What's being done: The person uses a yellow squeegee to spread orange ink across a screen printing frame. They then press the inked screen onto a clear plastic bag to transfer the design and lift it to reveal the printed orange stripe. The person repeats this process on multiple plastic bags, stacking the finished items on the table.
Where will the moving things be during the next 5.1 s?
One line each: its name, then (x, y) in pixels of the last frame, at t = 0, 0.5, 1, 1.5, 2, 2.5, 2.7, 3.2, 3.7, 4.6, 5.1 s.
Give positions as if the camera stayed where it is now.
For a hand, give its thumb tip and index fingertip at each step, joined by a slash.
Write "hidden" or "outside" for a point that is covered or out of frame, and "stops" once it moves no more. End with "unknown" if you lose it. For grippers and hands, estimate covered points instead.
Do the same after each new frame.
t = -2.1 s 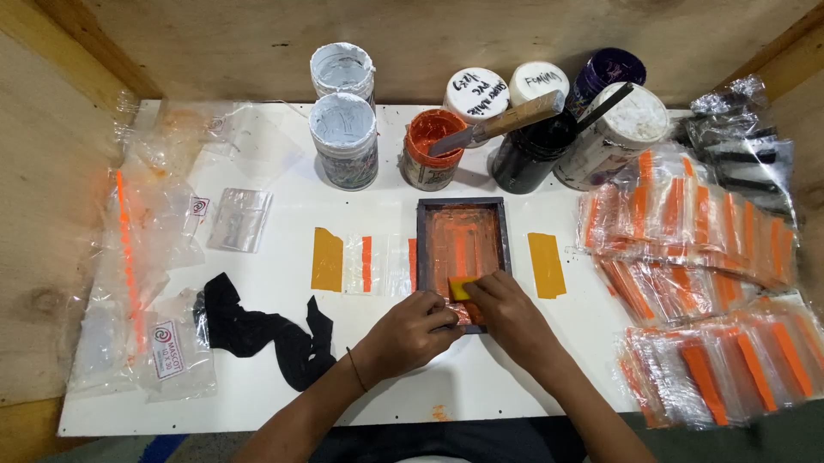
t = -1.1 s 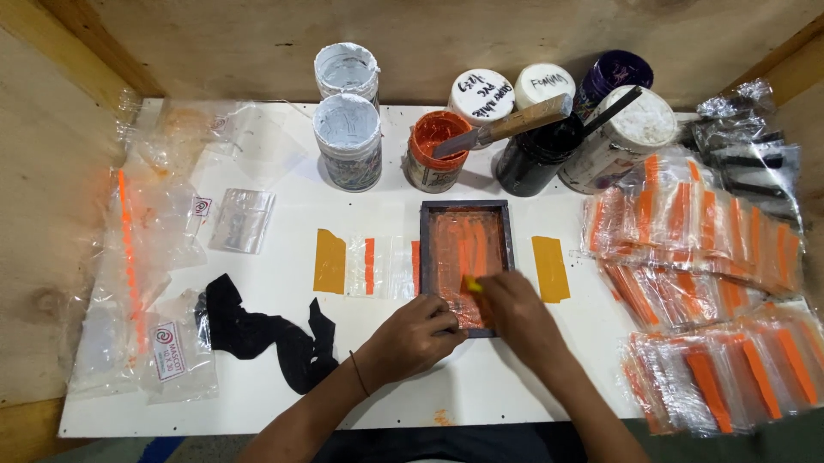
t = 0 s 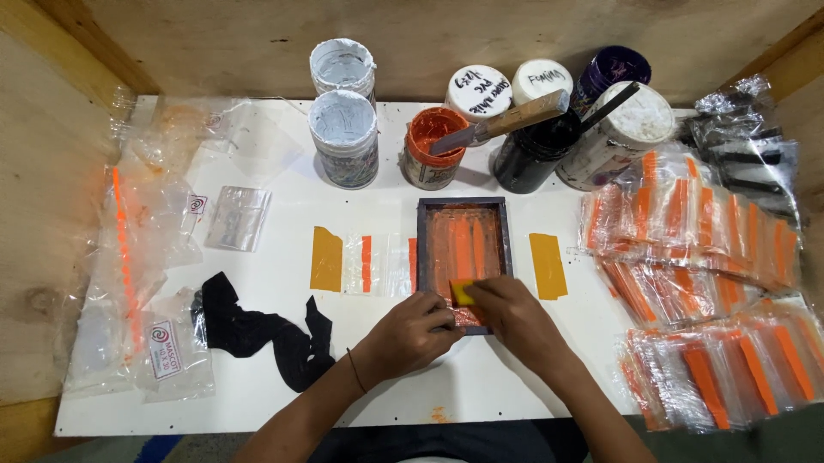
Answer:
yellow squeegee: (461, 292) (464, 228) (458, 270) (465, 311) (467, 220) (470, 210) stops
left hand: (463, 331)/(460, 336) (461, 331)/(457, 338) (463, 334)/(459, 338) (464, 330)/(458, 332) (462, 325)/(454, 334) (460, 335)/(461, 332) (424, 286)/(431, 283) (355, 252)/(358, 241) stops
right hand: (474, 307)/(465, 295) (471, 234)/(461, 227) (471, 280)/(460, 271) (483, 320)/(467, 304) (484, 222)/(468, 214) (500, 226)/(511, 198) (501, 233)/(512, 206) (500, 235)/(506, 215) stops

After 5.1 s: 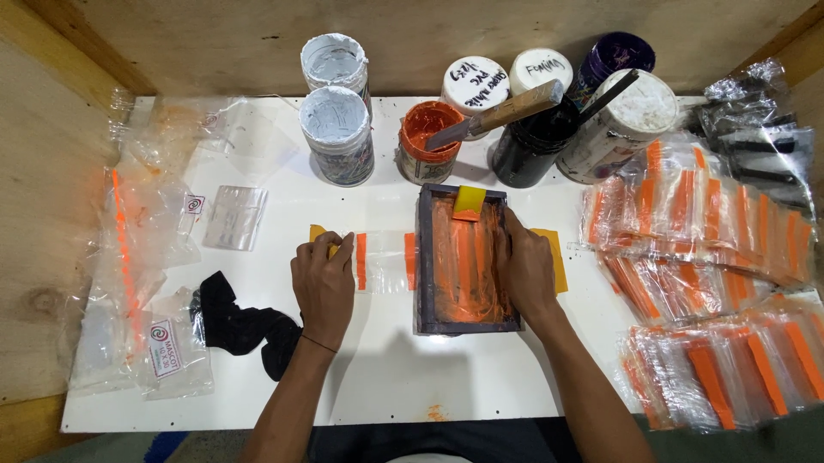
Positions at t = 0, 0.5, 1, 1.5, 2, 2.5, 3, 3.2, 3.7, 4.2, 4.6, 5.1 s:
yellow squeegee: (469, 203) (469, 203) (469, 203) (469, 203) (469, 203) (469, 203) (469, 203) (506, 205) (507, 213) (504, 244) (505, 272) (516, 302)
screen printing frame: (467, 260) (468, 259) (526, 258) (515, 259) (511, 262) stops
clear plastic bag strip with orange stripes: (408, 261) (407, 260) (430, 262) stops
left hand: (346, 255)/(349, 237) (346, 254)/(350, 237) (343, 252)/(346, 237) (343, 249)/(343, 235) (344, 247)/(341, 234) (344, 247)/(341, 235) (367, 242)/(369, 233) (438, 285)/(444, 281) (492, 324)/(500, 328) stops
right hand: (498, 231)/(502, 208) (497, 229)/(500, 208) (557, 231)/(561, 207) (550, 230)/(553, 207) (545, 232)/(549, 210) (543, 231)/(548, 209) (543, 219)/(550, 200) (520, 208)/(518, 191) (532, 218)/(517, 207) (532, 253)/(512, 241) (529, 290)/(514, 270) (534, 314)/(517, 312)

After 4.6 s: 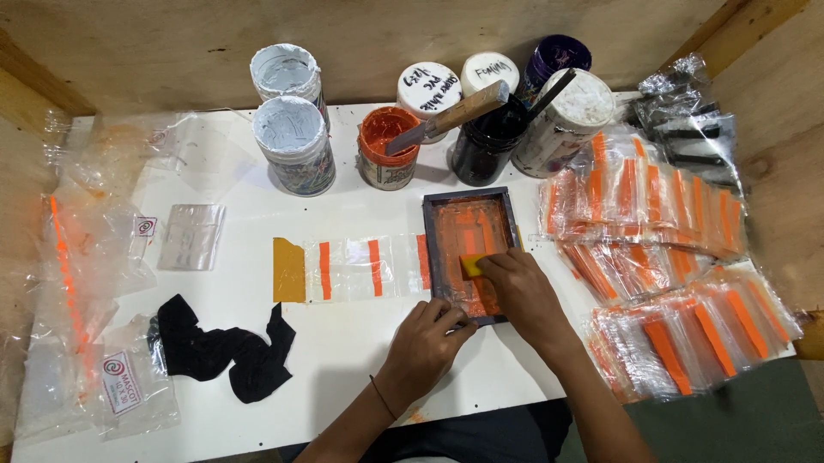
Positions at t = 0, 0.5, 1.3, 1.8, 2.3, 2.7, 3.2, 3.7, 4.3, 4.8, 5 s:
yellow squeegee: (471, 266) (483, 296) (468, 204) (462, 195) stops
left hand: (465, 328)/(473, 322) (463, 324)/(470, 323) (459, 324)/(470, 323) (394, 268)/(395, 266) (305, 242)/(303, 235) stops
right hand: (495, 281)/(479, 264) (501, 304)/(485, 304) (491, 202)/(486, 183) (503, 213)/(506, 190) (498, 214)/(503, 192) (499, 215)/(503, 192) (503, 215)/(505, 189) stops

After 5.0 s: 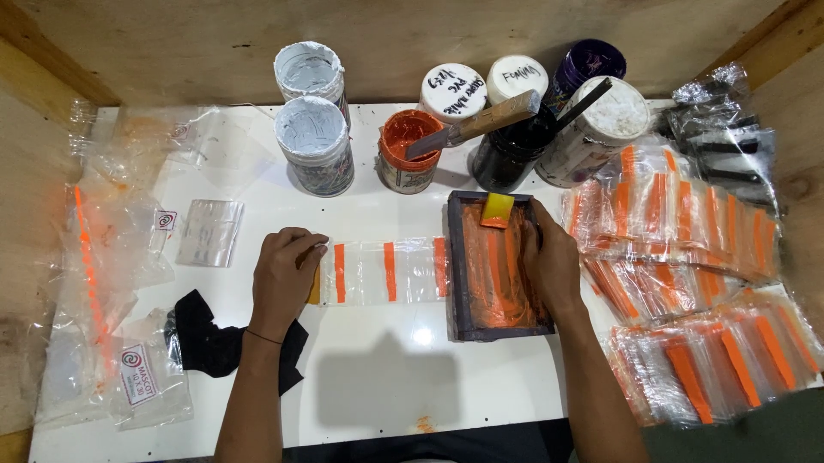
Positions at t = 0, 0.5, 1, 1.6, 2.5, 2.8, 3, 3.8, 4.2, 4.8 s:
screen printing frame: (498, 265) (499, 265) (500, 265) (500, 265) (489, 284) (443, 350) (431, 375) stops
right hand: (529, 224)/(532, 200) (530, 224)/(532, 199) (531, 225)/(533, 199) (531, 224)/(532, 199) (508, 229)/(506, 203) (423, 290)/(394, 274) (388, 329)/(359, 324) (454, 264)/(441, 256) (509, 243)/(503, 222) (502, 248)/(498, 235)

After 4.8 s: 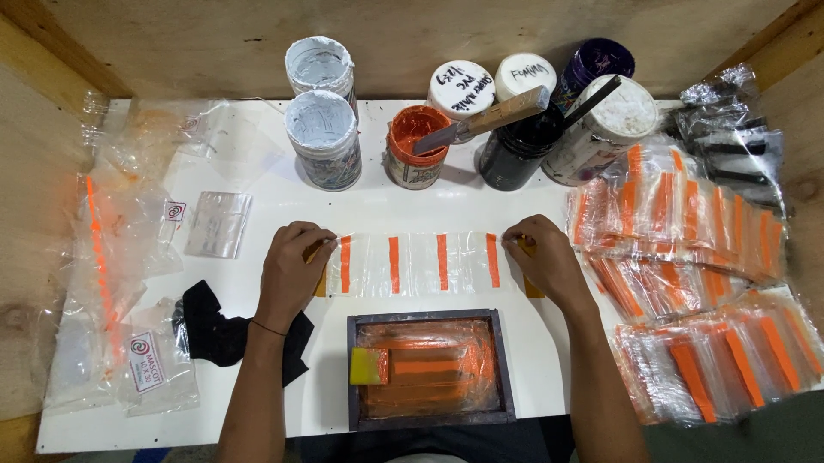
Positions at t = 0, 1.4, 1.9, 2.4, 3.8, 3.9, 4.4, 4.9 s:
clear plastic bag strip with orange stripes: (418, 264) (424, 246) (490, 253) (732, 369) (819, 380) (817, 380) (796, 370) (774, 365)
left hand: (332, 242)/(333, 236) (332, 237)/(335, 223) (375, 259)/(378, 236) (600, 379)/(607, 362) (680, 386)/(683, 372) stops
right hand: (508, 245)/(504, 232) (514, 233)/(514, 221) (610, 238)/(612, 228) outside outside outside outside outside

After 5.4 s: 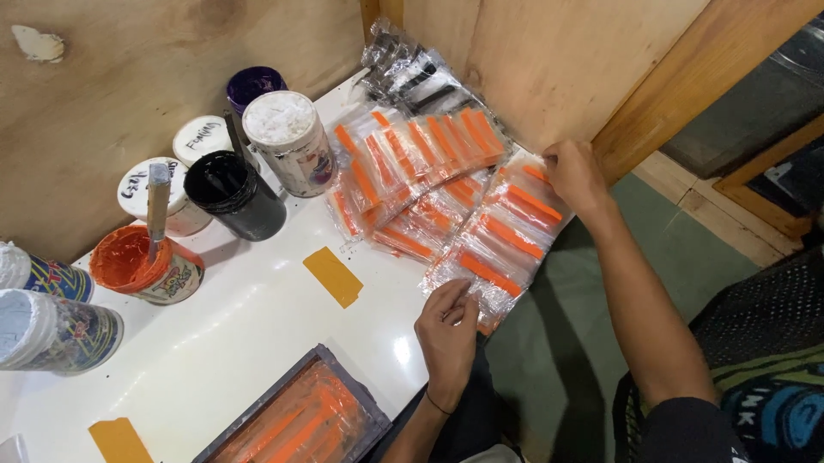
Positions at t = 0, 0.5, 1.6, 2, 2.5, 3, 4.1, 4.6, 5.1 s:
clear plastic bag strip with orange stripes: (519, 223) (519, 222) (500, 237) (490, 242) (490, 242) hidden hidden hidden hidden
left hand: (474, 296)/(471, 280) (473, 296)/(472, 280) (449, 303)/(458, 287) (407, 337)/(417, 322) (126, 371)/(130, 355) outside outside outside (0, 447)/outside
right hand: (558, 161)/(556, 180) (546, 184)/(535, 181) (481, 245)/(483, 251) (444, 256)/(441, 253) (210, 330)/(233, 329) (39, 401)/(18, 386) outside outside outside/(15, 429)

